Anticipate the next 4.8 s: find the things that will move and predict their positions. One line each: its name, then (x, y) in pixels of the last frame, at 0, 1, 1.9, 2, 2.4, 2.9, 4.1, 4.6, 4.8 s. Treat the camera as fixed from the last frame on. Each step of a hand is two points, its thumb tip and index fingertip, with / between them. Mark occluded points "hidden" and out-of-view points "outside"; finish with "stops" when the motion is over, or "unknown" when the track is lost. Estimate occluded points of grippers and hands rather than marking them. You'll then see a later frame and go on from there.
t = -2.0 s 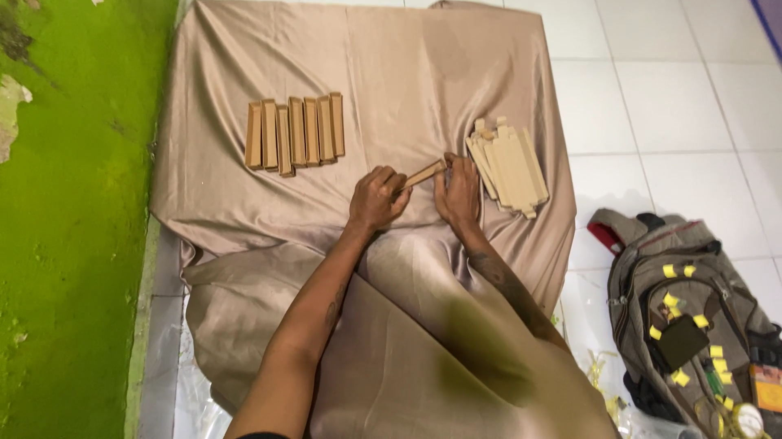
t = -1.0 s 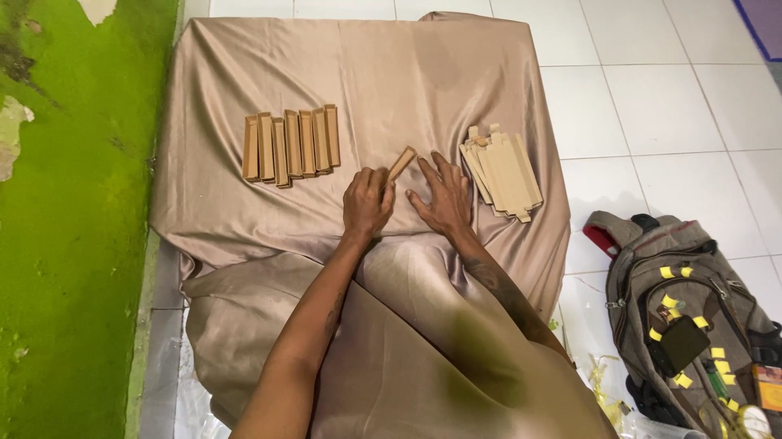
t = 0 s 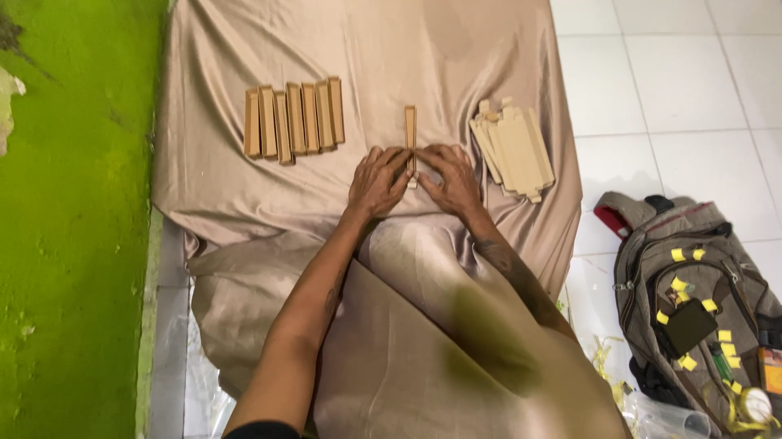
narrow brown cardboard tray: (411, 141) (411, 139) (423, 134) (414, 134) (396, 138) (396, 139) (400, 133) (399, 152) (400, 159)
left hand: (411, 173)/(412, 154) (409, 171)/(410, 169) (408, 169)/(417, 160) (407, 171)/(416, 162) (411, 173)/(412, 171) (411, 171)/(410, 162) (409, 175)/(411, 162) (408, 169)/(409, 158) (402, 162)/(400, 155)
right hand: (418, 176)/(413, 153) (416, 191)/(415, 173) (418, 168)/(416, 163) (419, 167)/(416, 163) (421, 170)/(416, 166) (423, 168)/(418, 164) (415, 169)/(412, 169) (421, 167)/(420, 165) (425, 162)/(421, 159)

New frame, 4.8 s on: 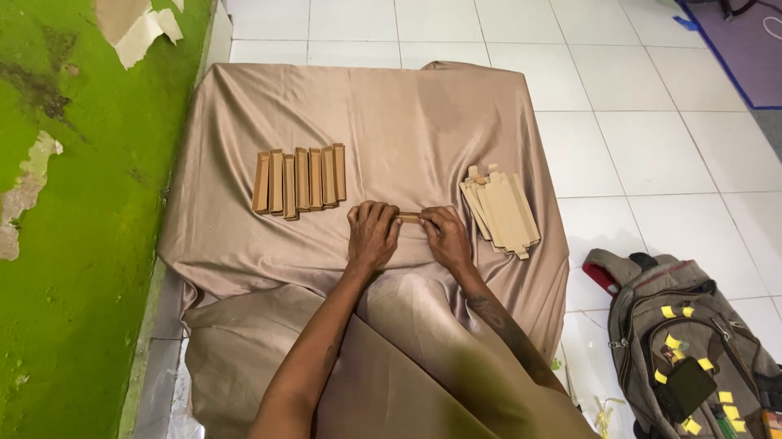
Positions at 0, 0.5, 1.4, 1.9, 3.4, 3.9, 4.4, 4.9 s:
left hand: (400, 220)/(398, 213) (366, 213)/(376, 202) (394, 225)/(391, 215) (388, 224)/(378, 216) (389, 215)/(392, 213) (384, 214)/(388, 212) (380, 222)/(376, 215) (378, 221)/(381, 215)

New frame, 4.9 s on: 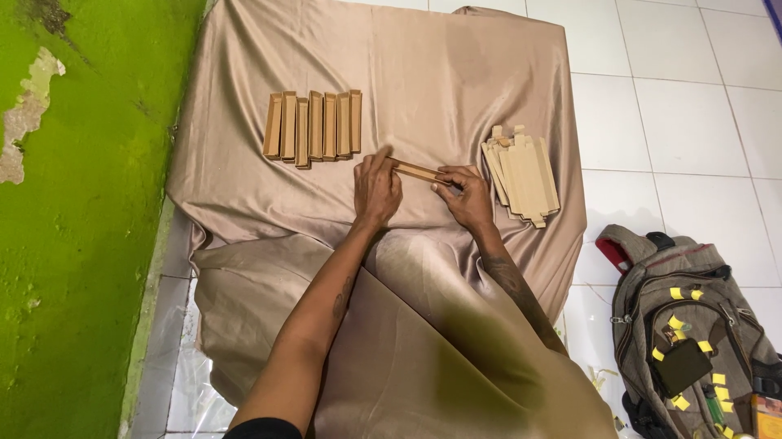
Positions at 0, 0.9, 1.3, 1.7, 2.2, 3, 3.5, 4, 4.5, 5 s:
narrow brown cardboard tray: (419, 172) (426, 174) (424, 173) (423, 175) (436, 142) (351, 112) (350, 115) stops
left hand: (392, 176)/(397, 170) (389, 177)/(399, 167) (392, 176)/(393, 152) (388, 176)/(393, 159) (387, 175)/(384, 155) (397, 177)/(396, 171) (397, 177)/(395, 167) (409, 178)/(401, 169) stops
right hand: (432, 186)/(434, 179) (442, 183)/(443, 167) (439, 186)/(449, 161) (446, 189)/(460, 155) (461, 164)/(458, 159) (348, 144)/(348, 144) (349, 149)/(352, 142) (412, 177)/(420, 154) (504, 183)/(525, 172) (509, 192)/(520, 178)

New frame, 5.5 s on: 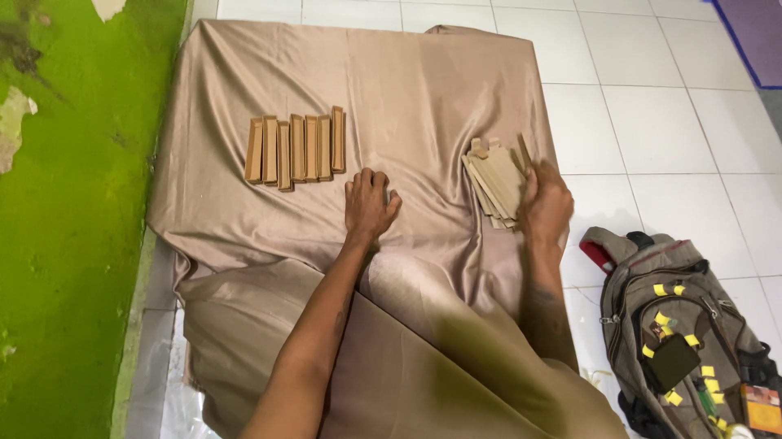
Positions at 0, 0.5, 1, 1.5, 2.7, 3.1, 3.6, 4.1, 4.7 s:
flat tan cardboard box blank: (528, 171) (408, 175) (409, 184) stops
left hand: (395, 194)/(385, 187) (399, 200)/(395, 190) (386, 192)/(389, 186) (419, 220)/(406, 209) (402, 202)/(399, 201) (406, 203)/(399, 203) (410, 208)/(406, 200) (408, 203)/(399, 204) (408, 203)/(398, 203)
right hand: (528, 173)/(530, 165) (411, 207)/(411, 184) (434, 194)/(428, 188) (416, 210)/(411, 202) (429, 202)/(421, 199) (422, 205)/(421, 199) (416, 213)/(415, 199) (417, 216)/(424, 198) (417, 216)/(427, 197)

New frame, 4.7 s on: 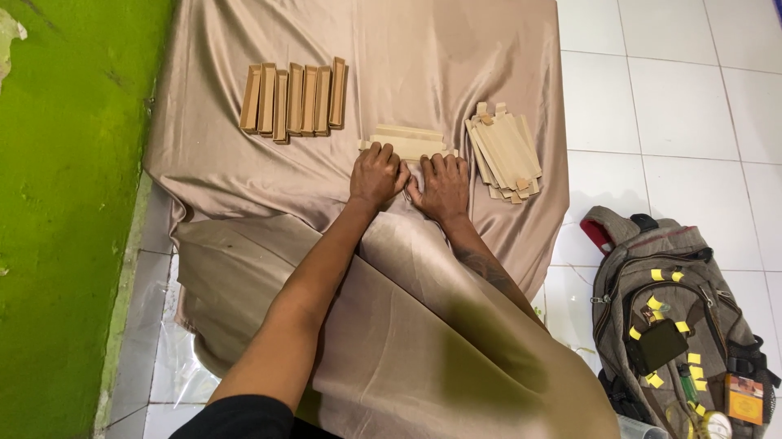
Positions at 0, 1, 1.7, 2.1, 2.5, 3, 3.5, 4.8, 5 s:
left hand: (403, 163)/(394, 163) (395, 159)/(391, 136) (409, 159)/(395, 137) (398, 160)/(397, 151) (401, 169)/(400, 149) (402, 168)/(393, 154) (396, 151)/(394, 149) (408, 159)/(398, 146) (410, 159)/(400, 145)
right hand: (412, 178)/(423, 158) (412, 178)/(421, 155) (402, 187)/(423, 141) (400, 194)/(414, 154) (400, 194)/(411, 162) (401, 189)/(418, 149) stops

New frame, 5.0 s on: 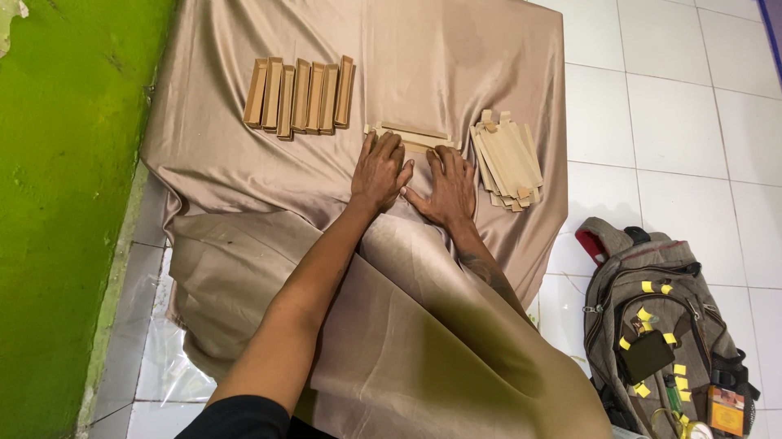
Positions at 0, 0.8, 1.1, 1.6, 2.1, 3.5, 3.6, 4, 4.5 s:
flat tan cardboard box blank: (413, 139) (411, 144) (413, 144) (410, 143) (415, 151) stops
left hand: (414, 161)/(404, 147) (419, 164)/(409, 154) (411, 156)/(390, 157) (411, 164)/(407, 154) (404, 163)/(391, 153) (410, 169)/(406, 157) (408, 163)/(404, 160) (404, 172)/(403, 154) (403, 156)/(402, 152)
right hand: (404, 191)/(427, 155) (401, 194)/(421, 151) (398, 189)/(433, 151) (401, 192)/(418, 149) (401, 185)/(438, 162) (407, 185)/(428, 165) (420, 182)/(428, 166) (431, 174)/(430, 163) (433, 170)/(432, 163)

